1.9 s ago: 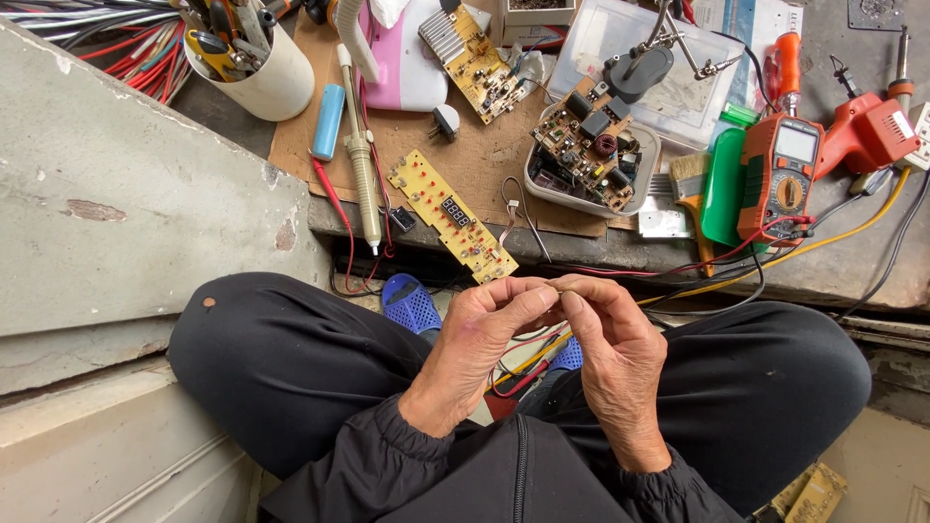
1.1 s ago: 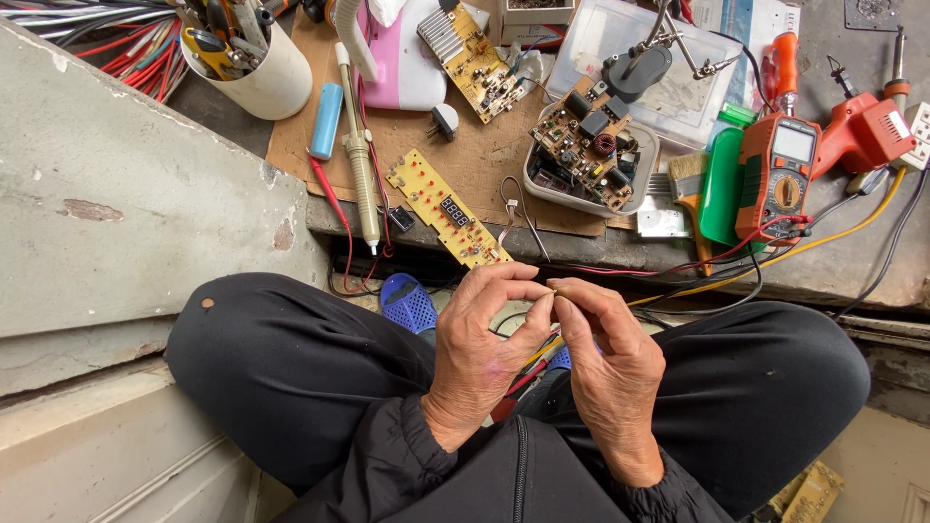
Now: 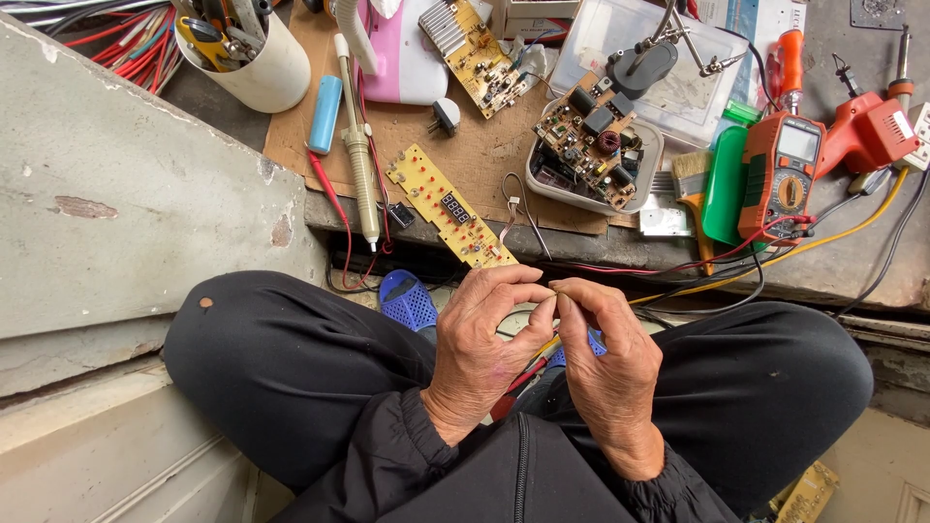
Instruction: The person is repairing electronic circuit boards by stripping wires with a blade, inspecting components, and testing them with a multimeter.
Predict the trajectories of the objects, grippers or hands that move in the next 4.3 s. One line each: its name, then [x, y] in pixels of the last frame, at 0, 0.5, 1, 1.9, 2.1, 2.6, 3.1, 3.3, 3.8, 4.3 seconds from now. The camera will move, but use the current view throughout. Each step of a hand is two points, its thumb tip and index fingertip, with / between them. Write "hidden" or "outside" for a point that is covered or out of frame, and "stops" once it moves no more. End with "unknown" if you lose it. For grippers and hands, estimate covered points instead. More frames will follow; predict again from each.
tiny piece of wire: [557, 293] [554, 294] [537, 272] hidden hidden hidden hidden hidden [526, 234] [507, 184]
left hand: [548, 309]/[543, 297] [547, 309]/[542, 297] [529, 287]/[530, 278] [426, 247]/[432, 242] [385, 250]/[387, 243] [397, 261]/[399, 244] [399, 259]/[400, 242] [412, 255]/[416, 242] [539, 257]/[542, 223] [506, 165]/[506, 151]
right hand: [556, 306]/[559, 286] [556, 308]/[557, 287] [524, 327]/[519, 307] [477, 321]/[472, 319] [479, 336]/[478, 330] [472, 322]/[482, 315] [471, 323]/[481, 320] [465, 304]/[466, 311] [544, 241]/[538, 251] [538, 163]/[512, 165]

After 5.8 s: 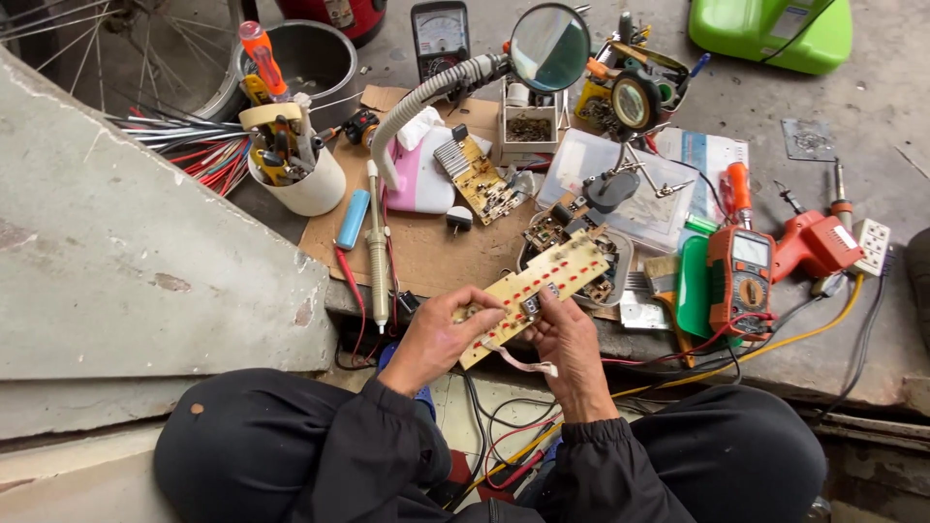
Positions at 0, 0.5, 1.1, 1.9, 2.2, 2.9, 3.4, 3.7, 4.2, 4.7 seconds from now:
long yellow circuit board with digital display: [529, 296] [591, 258] [585, 245] [594, 255] stops
left hand: [500, 316]/[501, 306] [516, 293]/[512, 291] [543, 271]/[539, 273] [525, 288]/[522, 288] [526, 301]/[523, 300] [530, 294]/[529, 291] [536, 295]/[534, 290] [536, 295]/[535, 291] stops
right hand: [544, 292]/[538, 293] [597, 259]/[597, 266] [554, 294]/[556, 297] [535, 299]/[536, 300] [539, 301]/[538, 303] [538, 303]/[537, 306] [540, 299]/[538, 306] [542, 303]/[539, 306] [550, 301]/[545, 304] [552, 295]/[547, 302]

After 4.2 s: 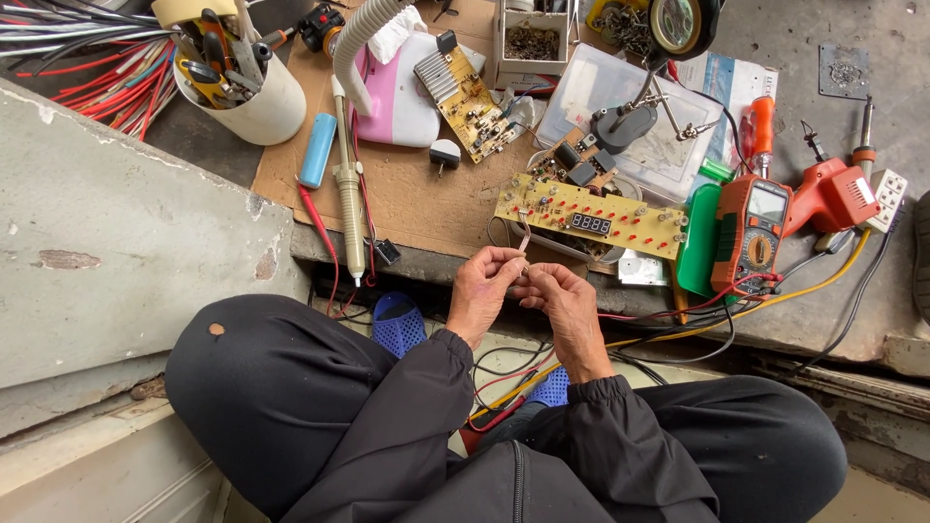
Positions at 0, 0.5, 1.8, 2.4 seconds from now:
left hand: [523, 263]/[521, 255] [523, 262]/[522, 253] [438, 234]/[438, 230] [444, 225]/[455, 250]
right hand: [532, 272]/[526, 274] [535, 264]/[528, 271] [870, 293]/[860, 289] [698, 327]/[692, 324]

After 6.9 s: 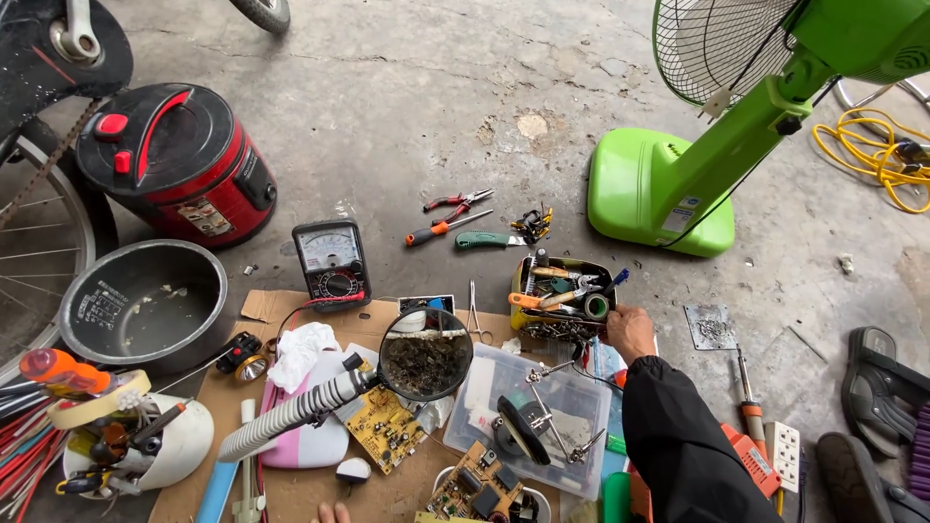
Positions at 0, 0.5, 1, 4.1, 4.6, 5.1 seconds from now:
green-handled utility knife: [488, 240] [488, 240] [488, 240] [625, 458] outside outside
right hand: [604, 314]/[597, 316] [601, 313]/[599, 313] [621, 328]/[616, 329] [655, 461]/[610, 431] outside outside

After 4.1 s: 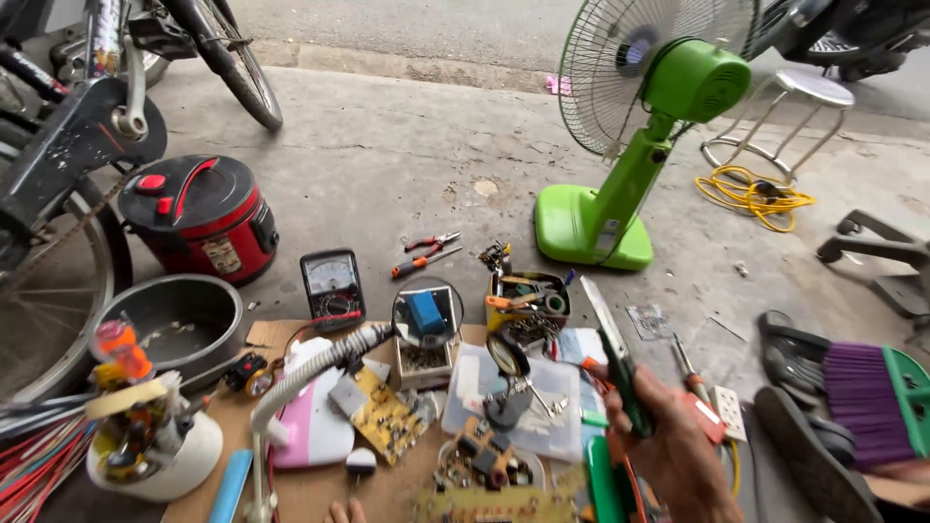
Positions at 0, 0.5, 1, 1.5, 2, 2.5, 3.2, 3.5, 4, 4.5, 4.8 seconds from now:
green-handled utility knife: [618, 360] outside outside outside outside outside outside outside outside stops
right hand: [642, 378]/[606, 363] outside outside outside outside outside outside/[625, 495] outside outside outside outside

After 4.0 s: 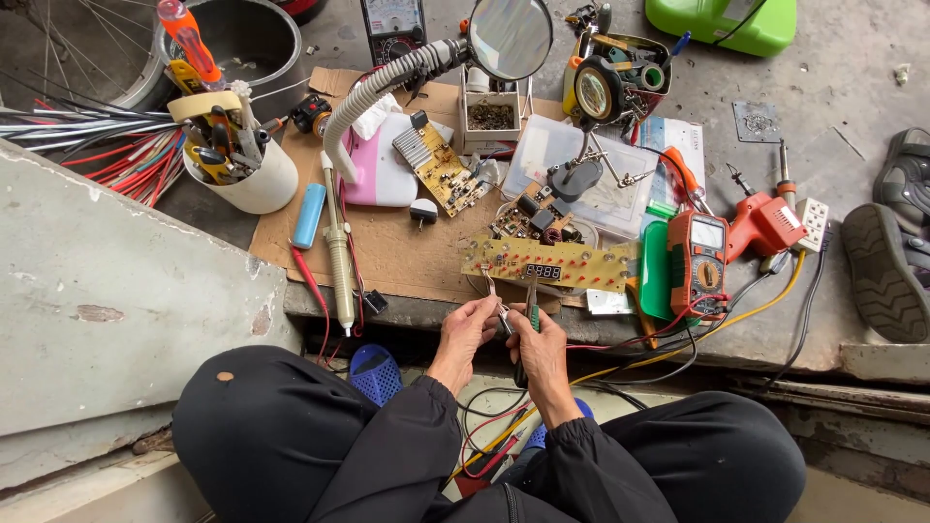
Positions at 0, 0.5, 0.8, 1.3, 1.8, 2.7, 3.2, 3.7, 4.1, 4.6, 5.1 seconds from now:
long yellow circuit board with digital display: [545, 264] [543, 263] [544, 266] [542, 280] [540, 284] [538, 281] [538, 287] [535, 305] [509, 365] [496, 383] [526, 328]
green-handled utility knife: [527, 331] [528, 326] [530, 325] [528, 321] [521, 326] [520, 321] [522, 319] [517, 319] [521, 317] [537, 319] [548, 381]
left hand: [496, 297]/[496, 300] [501, 295]/[504, 300] [497, 303]/[506, 310] [493, 314]/[500, 320] [490, 316]/[494, 318] [489, 317]/[490, 320] [492, 323]/[478, 318] [486, 328]/[488, 314] [490, 328]/[491, 325] [502, 324]/[501, 323] [511, 320]/[511, 319]
right hand: [512, 313]/[512, 309] [511, 312]/[510, 307] [514, 314]/[511, 314] [506, 320]/[506, 326] [502, 326]/[506, 329] [501, 324]/[503, 330] [503, 322]/[504, 329] [499, 322]/[501, 327] [505, 318]/[503, 326] [517, 314]/[513, 319] [548, 341]/[530, 327]

